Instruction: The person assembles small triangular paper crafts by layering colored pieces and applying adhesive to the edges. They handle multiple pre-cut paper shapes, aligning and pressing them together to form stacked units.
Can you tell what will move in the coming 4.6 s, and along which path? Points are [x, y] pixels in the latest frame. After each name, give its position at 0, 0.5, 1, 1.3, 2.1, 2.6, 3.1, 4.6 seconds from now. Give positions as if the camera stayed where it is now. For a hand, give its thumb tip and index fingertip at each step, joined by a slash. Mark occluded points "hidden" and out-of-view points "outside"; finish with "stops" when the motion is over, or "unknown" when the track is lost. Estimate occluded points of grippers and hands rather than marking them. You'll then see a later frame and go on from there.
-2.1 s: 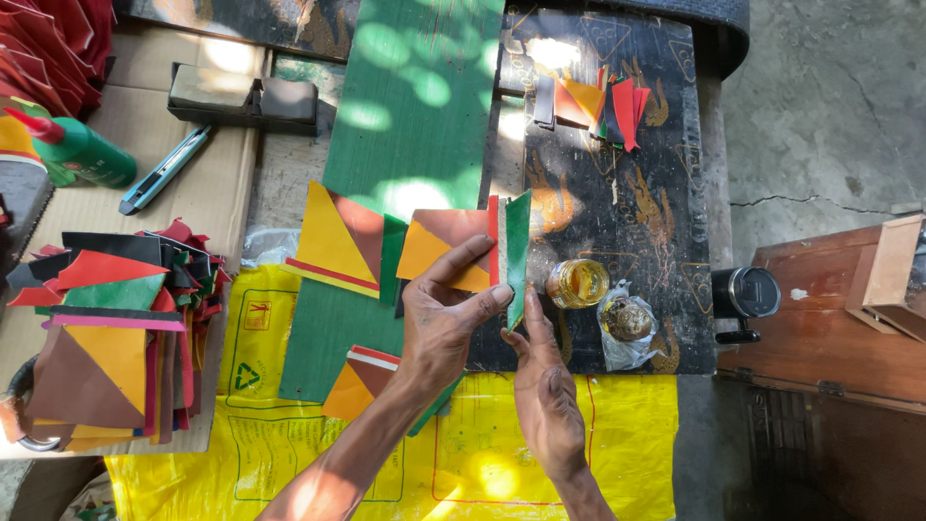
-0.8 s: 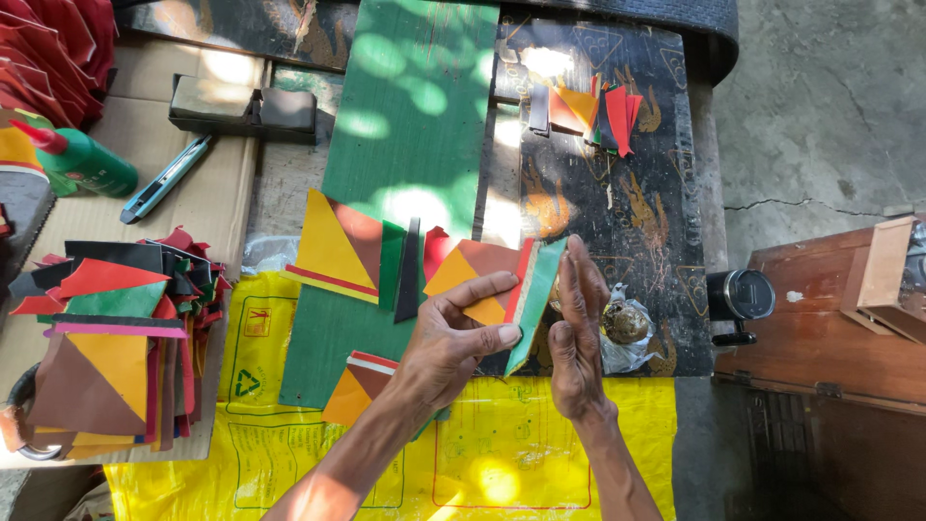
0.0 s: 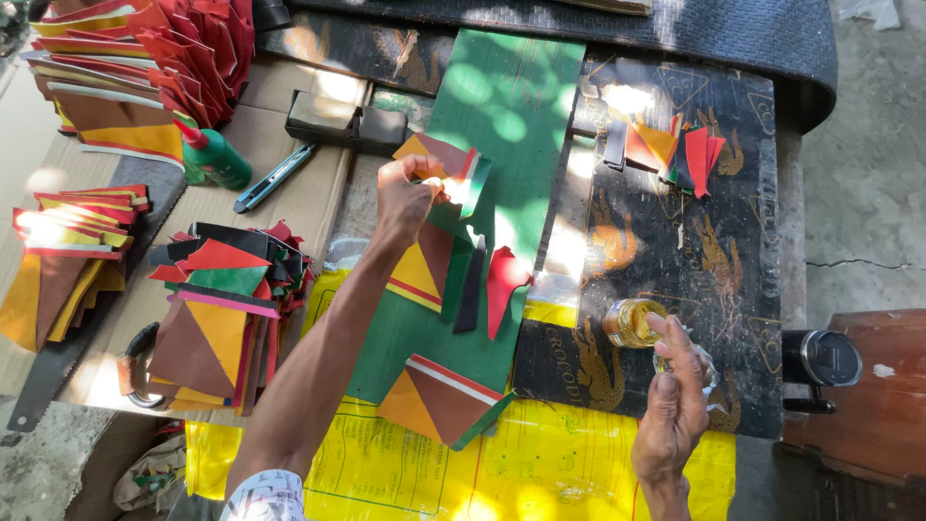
black tapered strip: hidden hidden hidden hidden hidden hidden [721, 132] [624, 333]
left hand: [442, 182]/[441, 166] [429, 188]/[420, 171] [430, 185]/[422, 174] [424, 187]/[418, 172] [712, 174]/[710, 131] [688, 169]/[706, 138] [711, 140]/[726, 113] [616, 360]/[632, 292]
right hand: [669, 371]/[671, 326] [660, 375]/[656, 330] [696, 362]/[697, 324] [695, 355]/[670, 328] [693, 364]/[666, 337] [690, 362]/[661, 334] [689, 359]/[661, 333] [651, 359]/[651, 304]

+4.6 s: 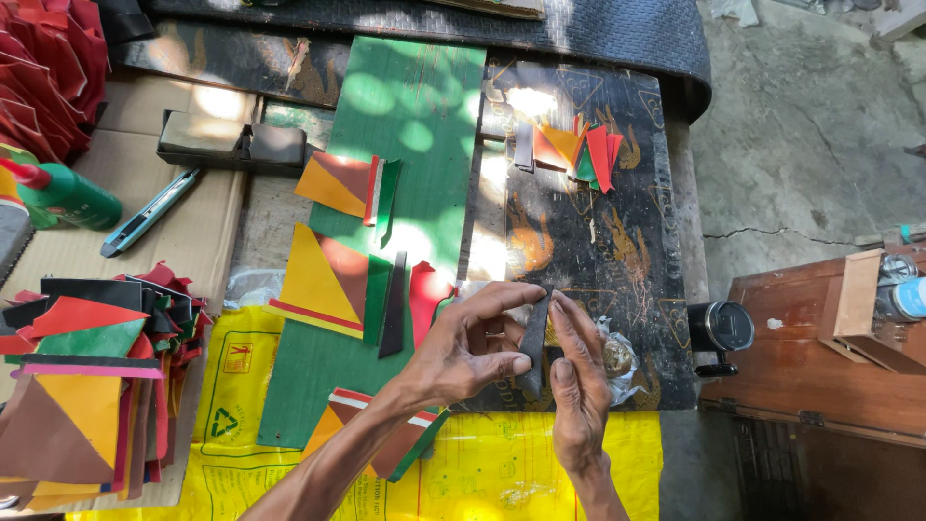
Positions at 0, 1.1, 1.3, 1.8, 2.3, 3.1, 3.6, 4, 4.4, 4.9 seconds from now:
black tapered strip: [535, 339] [532, 333] [533, 331] [527, 312] [525, 307] [521, 295] [518, 290] [518, 290] [541, 339] [537, 329]
left hand: [529, 368]/[539, 296] [528, 355]/[537, 281] [528, 355]/[538, 281] [525, 342]/[529, 265] [524, 344]/[525, 258] [521, 329]/[516, 243] [521, 326]/[515, 242] [520, 327]/[513, 244] [535, 375]/[547, 288] [533, 364]/[543, 280]
right hand: [563, 361]/[558, 306] [562, 381]/[551, 320] [560, 378]/[553, 317] [559, 386]/[541, 329] [587, 391]/[559, 330] [574, 395]/[547, 328] [580, 395]/[549, 347] [570, 403]/[539, 352] [588, 352]/[582, 284] [570, 385]/[554, 312]

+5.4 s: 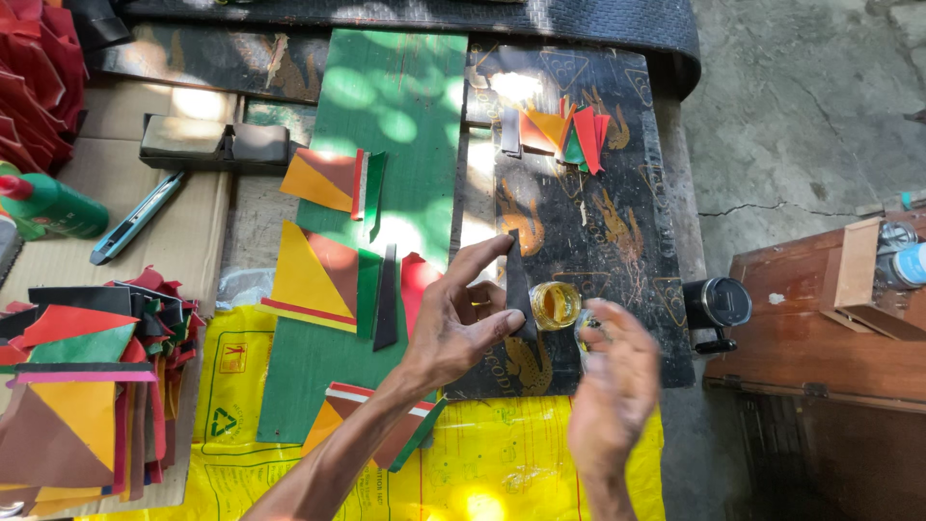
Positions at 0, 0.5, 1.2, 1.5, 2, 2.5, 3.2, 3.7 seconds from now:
black tapered strip: [518, 287] [522, 283] [499, 359] [479, 367] [469, 366] [488, 354] stops
left hand: [522, 323]/[510, 240] [525, 321]/[509, 238] [495, 369]/[520, 349] [476, 373]/[498, 345] [470, 368]/[489, 326] [486, 360]/[494, 304] [487, 361]/[497, 305] [484, 354]/[493, 298]
right hand: [595, 362]/[611, 310] [529, 336]/[569, 287] [535, 336]/[567, 254] [591, 318]/[585, 279] [595, 324]/[570, 313] [519, 377]/[531, 312] [496, 389]/[520, 311] [495, 394]/[509, 325]

